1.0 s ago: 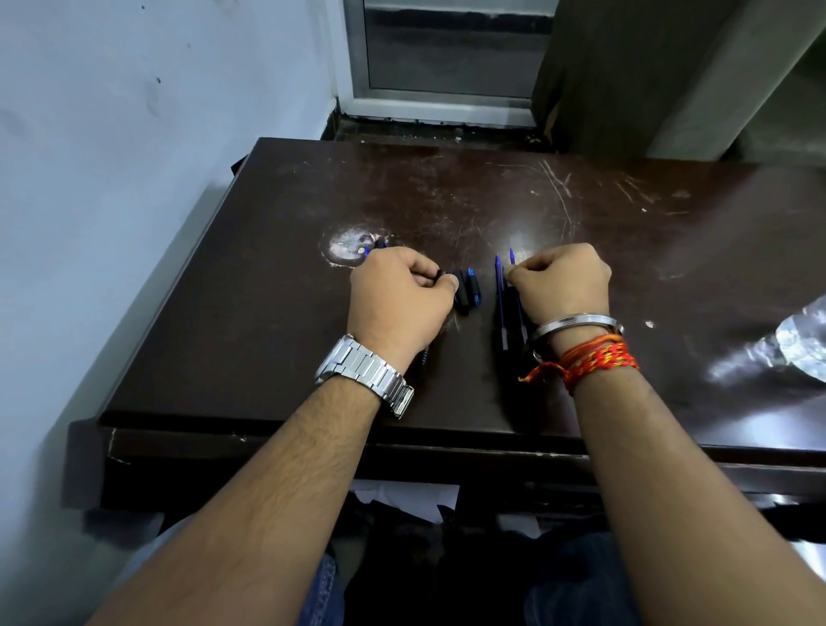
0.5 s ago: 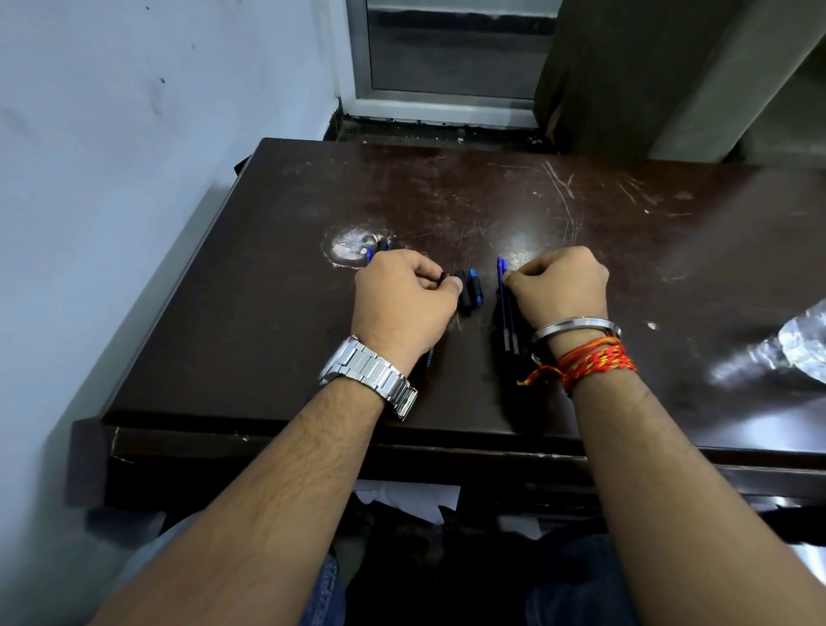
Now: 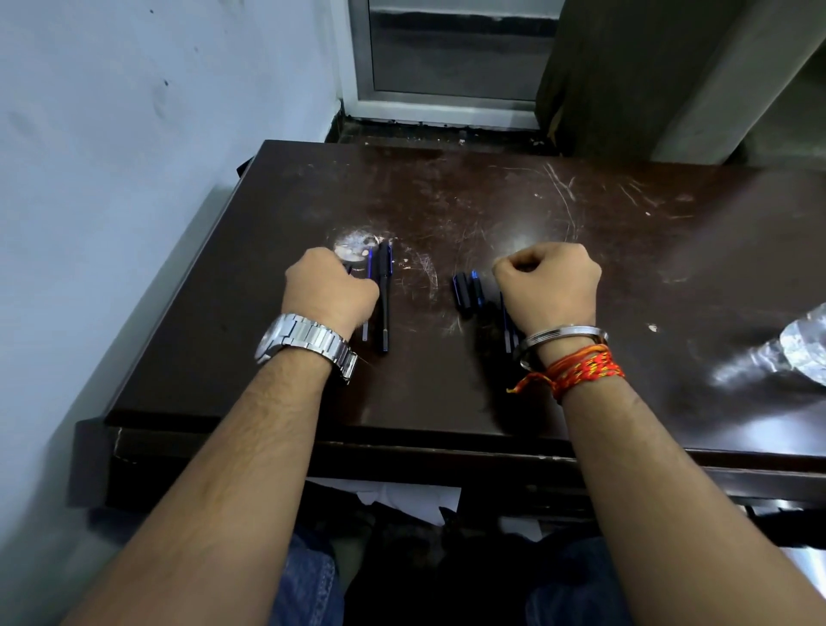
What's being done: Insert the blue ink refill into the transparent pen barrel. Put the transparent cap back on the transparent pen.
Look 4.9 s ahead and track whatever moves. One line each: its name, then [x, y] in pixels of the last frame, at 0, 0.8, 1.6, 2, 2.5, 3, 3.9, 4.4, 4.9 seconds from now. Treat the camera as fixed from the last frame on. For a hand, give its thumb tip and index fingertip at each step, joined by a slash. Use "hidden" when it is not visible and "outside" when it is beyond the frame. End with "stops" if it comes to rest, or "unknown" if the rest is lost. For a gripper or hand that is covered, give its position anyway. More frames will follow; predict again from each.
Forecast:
blue ink refill: [368, 294] [426, 272] [501, 211] [431, 219] [441, 221] [479, 254] hidden hidden hidden
black pen barrel: [420, 320] [402, 258] [443, 280] [417, 263] [435, 297] [461, 328] [448, 312] stops
black pen grip with blue tip: [478, 289] [478, 289] [478, 289] [478, 289] [471, 285] [508, 199] [456, 232] [468, 234] [469, 236]
left hand: [350, 288]/[344, 294] [430, 259]/[410, 287] [478, 297]/[459, 310] [450, 264]/[442, 284] [458, 259]/[462, 275] [481, 297]/[481, 290] [467, 268]/[458, 259] [472, 277]/[465, 272] [474, 277]/[464, 270]
right hand: [505, 256]/[499, 271] [435, 240]/[435, 269] [508, 196]/[500, 206] [485, 233]/[488, 275] [481, 286]/[479, 289] [502, 211]/[491, 202] [460, 226]/[497, 245] [449, 243]/[473, 235] [452, 236]/[472, 242]

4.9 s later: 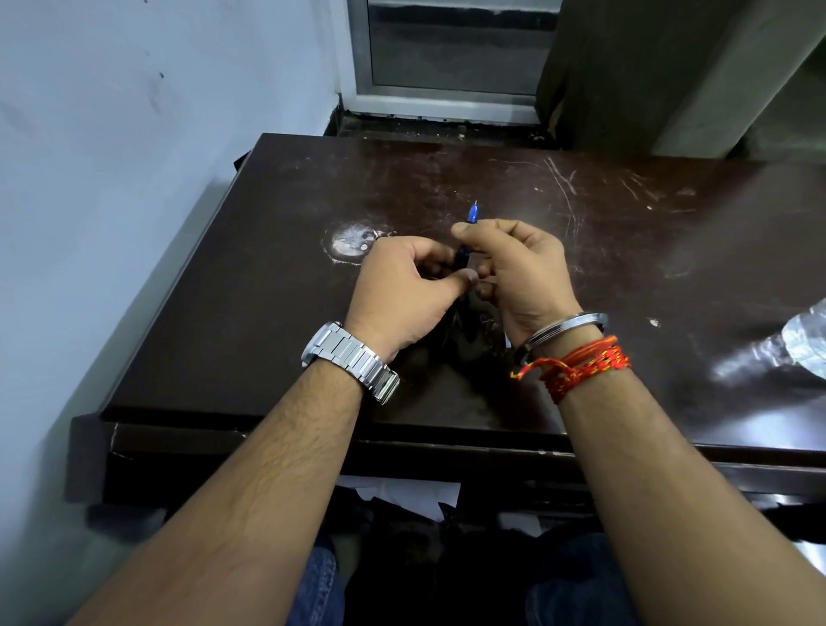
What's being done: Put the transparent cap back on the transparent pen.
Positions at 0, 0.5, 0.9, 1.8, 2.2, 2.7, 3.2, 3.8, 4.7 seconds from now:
black pen barrel: [453, 307] [453, 308] [458, 304] [434, 294] [445, 318] [444, 301] [445, 309] [436, 318] [354, 303]
black pen grip with blue tip: [469, 228] [469, 229] [482, 232] [431, 221] [464, 244] [472, 238] [477, 239] hidden hidden
black and blue pen cap: hidden hidden hidden [456, 279] [505, 212] [509, 197] [513, 194] [466, 229] [361, 249]
left hand: [474, 270]/[464, 264] [475, 270]/[464, 267] [476, 275]/[469, 270] [441, 260]/[448, 259] [455, 280]/[473, 288] [462, 259]/[482, 274] [466, 264]/[483, 278] [457, 259]/[475, 272] [370, 258]/[358, 270]
right hand: [452, 229]/[472, 235] [454, 227]/[465, 229] [450, 232]/[469, 236] [456, 284]/[464, 282] [488, 220]/[484, 208] [501, 207]/[524, 173] [507, 202]/[527, 167] [462, 224]/[466, 210] [453, 232]/[467, 225]

